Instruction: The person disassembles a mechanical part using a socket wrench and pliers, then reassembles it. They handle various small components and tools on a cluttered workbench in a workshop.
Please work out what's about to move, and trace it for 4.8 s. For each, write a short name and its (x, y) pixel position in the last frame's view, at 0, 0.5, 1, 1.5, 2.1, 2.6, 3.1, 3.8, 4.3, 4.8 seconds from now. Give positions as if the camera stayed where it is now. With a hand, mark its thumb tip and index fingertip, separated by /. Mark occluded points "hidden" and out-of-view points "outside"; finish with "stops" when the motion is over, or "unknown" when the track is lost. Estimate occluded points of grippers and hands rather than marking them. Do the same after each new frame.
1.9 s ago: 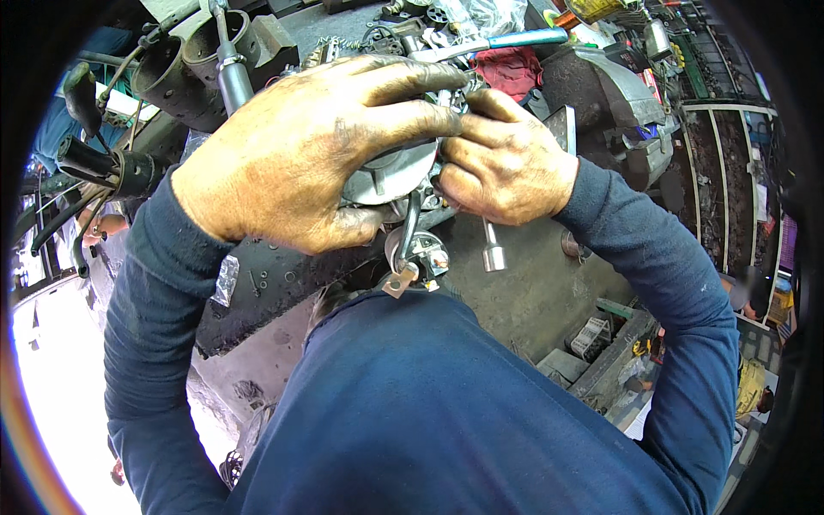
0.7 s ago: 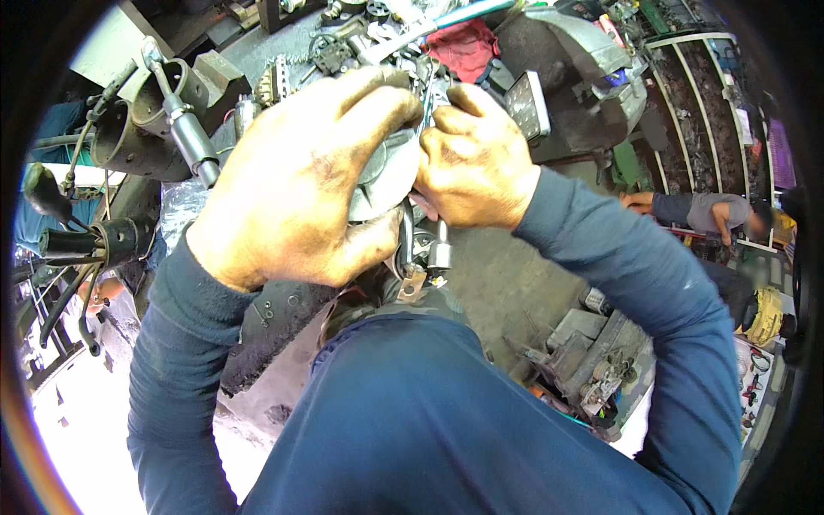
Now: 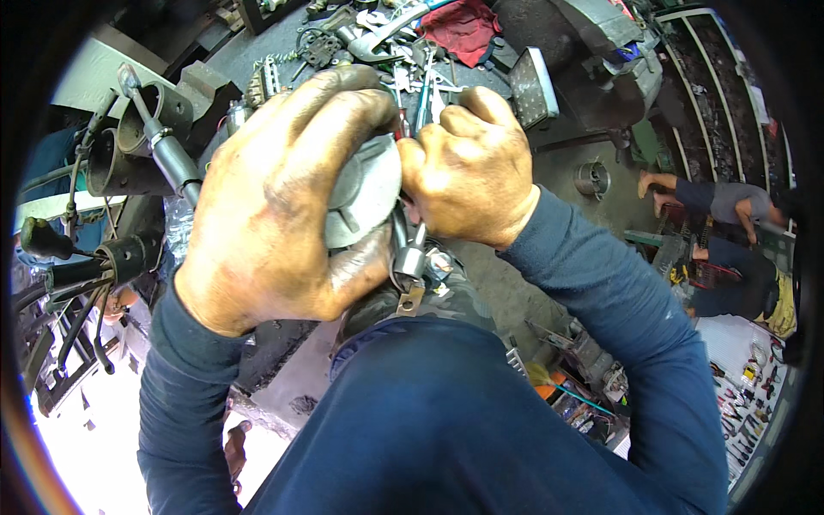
starter motor with silver end cap: (364, 193) (345, 195) (325, 218) (322, 179) (332, 168) (323, 165) (320, 153) (397, 204) (379, 142) (371, 138)
steel socket wrench: (417, 237) (488, 137) (419, 69) (412, 75) stops
large blue-handled screwdriver: (422, 103) (422, 103) (422, 103) (422, 103) (457, 47) outside outside hidden (100, 329) (115, 363)
left hand: (365, 225)/(380, 108) (340, 230)/(354, 106) (362, 232)/(226, 227) (323, 256)/(279, 131) (326, 236)/(236, 144) (350, 220)/(252, 125) (375, 199)/(337, 130) (347, 133)/(320, 126) (342, 164)/(325, 160) (340, 179)/(314, 170)
right hand: (407, 171)/(428, 173) (446, 113)/(484, 105) (432, 56)/(415, 56) (438, 155)/(427, 139) (408, 136)/(398, 126) outside outside (509, 1)/outside (445, 29)/(427, 23) (419, 41)/(415, 39)

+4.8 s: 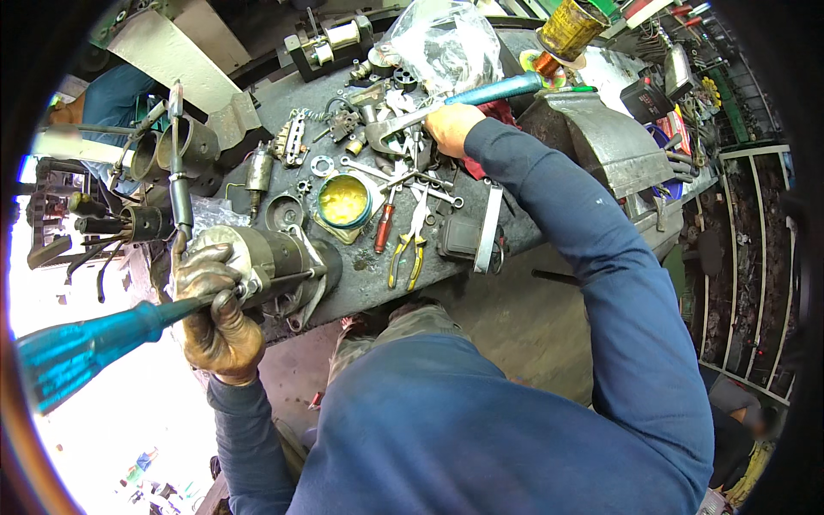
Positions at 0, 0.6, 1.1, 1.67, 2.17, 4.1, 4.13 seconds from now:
starter motor with silver end cap: (268, 264) (266, 295) (230, 298) (232, 294) (233, 289) (252, 272) (252, 271)
large blue-handled screwdriver: (103, 341) (166, 187) (152, 220) (131, 238) (127, 276) (228, 285) (224, 285)
dark flexible strip: hidden (356, 133) (70, 188) (162, 297) (145, 346) hidden hidden
left hand: (226, 294)/(228, 274) (256, 262)/(244, 259) (263, 256)/(254, 244) (270, 256)/(260, 244) (266, 257)/(256, 250) (310, 280)/(295, 263) (313, 278)/(296, 261)
right hand: (442, 136)/(441, 132) (357, 114)/(321, 98) (31, 218)/(92, 73) unknown

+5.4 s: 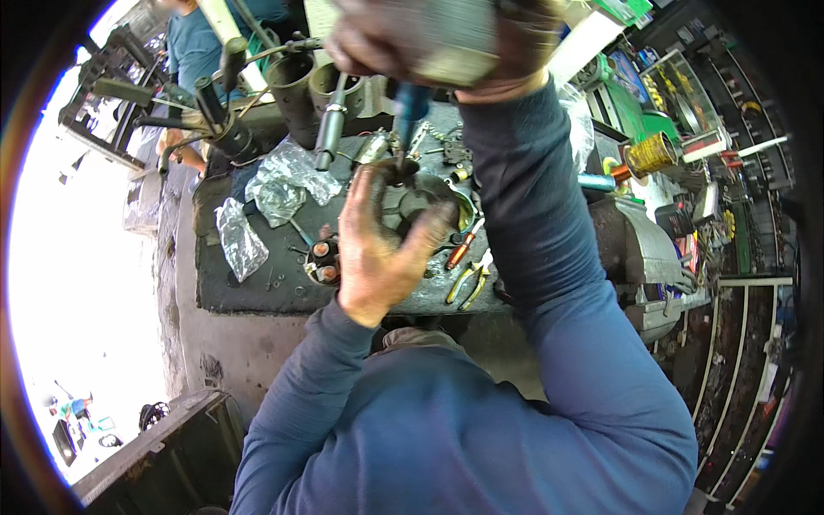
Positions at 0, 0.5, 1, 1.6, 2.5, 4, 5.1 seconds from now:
starter motor with silver end cap: (415, 212) (376, 269) (377, 274) (359, 222) (363, 215) hidden hidden
dark flexible strip: (457, 41) (259, 153) (272, 81) (579, 236) (651, 305) hidden hidden
left hand: (434, 200)/(407, 172) (361, 190)/(362, 186) (357, 191)/(348, 183) (335, 167)/(338, 149) (351, 154)/(349, 151) (556, 469)/(568, 464) outside
right hand: outside (256, 59)/(222, 44) (289, 7)/(269, 0) (568, 80)/(590, 90) (641, 307)/(648, 298) outside (383, 492)/(380, 487)

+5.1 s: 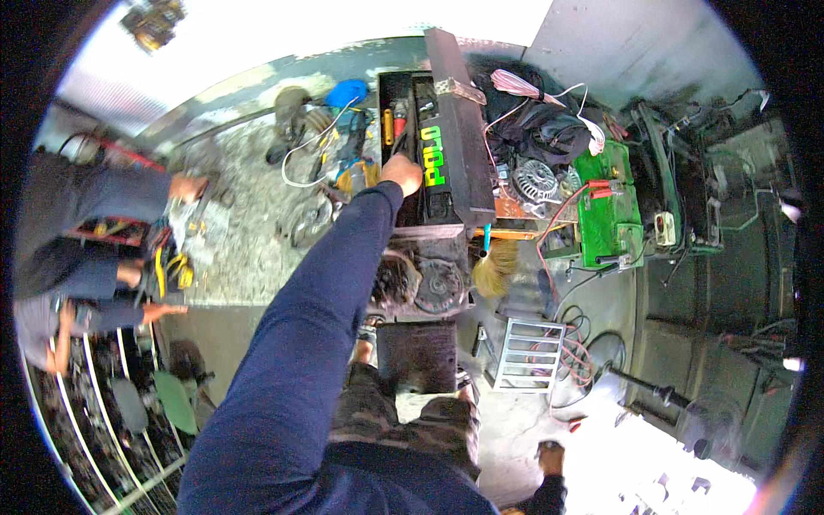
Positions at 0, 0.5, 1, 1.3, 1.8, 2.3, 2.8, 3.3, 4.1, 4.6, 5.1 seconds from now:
steel slip-joint pliers: hidden hidden (443, 269) (504, 509) outside outside outside outside outside outside outside
left hand: (416, 172)/(409, 172) (411, 175)/(405, 175) (423, 278)/(427, 276) (491, 511)/(463, 505) outside outside outside outside outside outside outside
right hand: (536, 450)/(537, 447) (430, 482)/(431, 477) (467, 438)/(484, 433) outside/(481, 504) outside outside outside outside outside outside outside

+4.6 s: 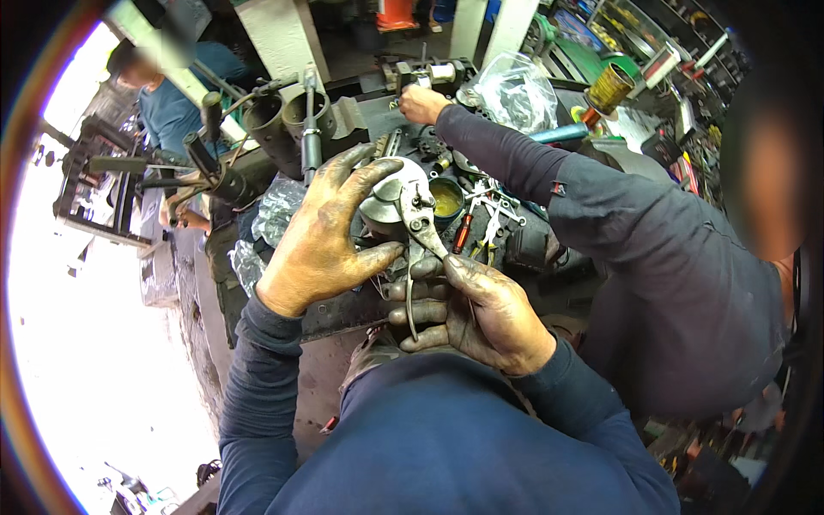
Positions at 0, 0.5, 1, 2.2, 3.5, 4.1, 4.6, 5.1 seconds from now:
starter motor with silver end cap: (390, 200) (394, 210) (378, 218) (406, 221) stops
steel slip-joint pliers: (422, 234) (483, 297) (483, 229) hidden hidden hidden hidden hidden
left hand: (386, 243)/(393, 161) (399, 240)/(387, 156) (396, 238)/(367, 153) (633, 270)/(638, 247) (650, 223)/(638, 221) (617, 236)/(603, 229) (640, 234)/(632, 226) (629, 234)/(620, 224)
right hand: (451, 256)/(415, 267) (489, 307)/(478, 318) (464, 246)/(486, 236) (756, 247)/(757, 243) (697, 67)/(693, 60) (691, 57)/(688, 56) (694, 61)/(690, 54) (731, 131)/(728, 126)

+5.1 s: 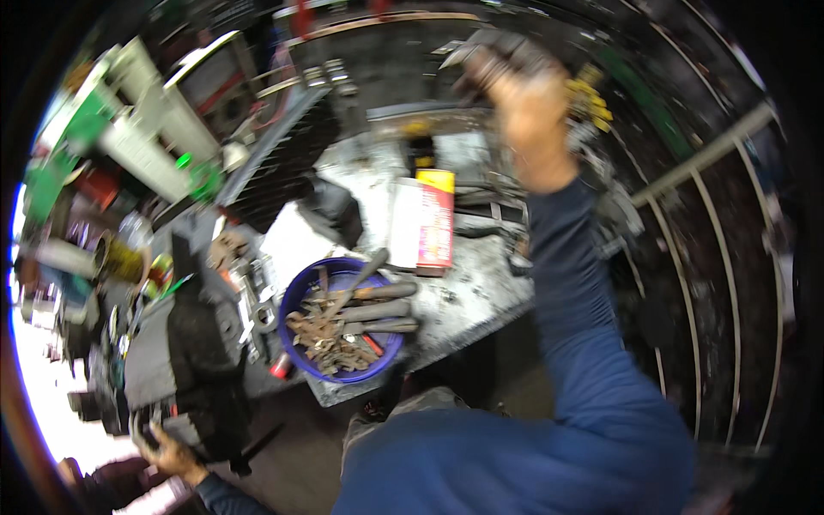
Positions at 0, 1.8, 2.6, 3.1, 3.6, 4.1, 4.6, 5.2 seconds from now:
small thin metal tool: (456, 54) (562, 492) outside (520, 440) (503, 323) (475, 293) (497, 259) (501, 282)
left hand: (148, 422)/(137, 415) (529, 454)/(531, 447) (445, 401)/(439, 389) (308, 430)/(303, 422) (309, 430)/(307, 430) (331, 457)/(328, 458) (327, 442)/(322, 442) (340, 450)/(336, 451)
right hand: (467, 65)/(461, 56) (562, 491)/(568, 483) (505, 513)/(513, 509) (517, 441)/(529, 429) (493, 335)/(504, 319) (479, 316)/(479, 299) (501, 296)/(499, 281) (510, 303)/(505, 285)

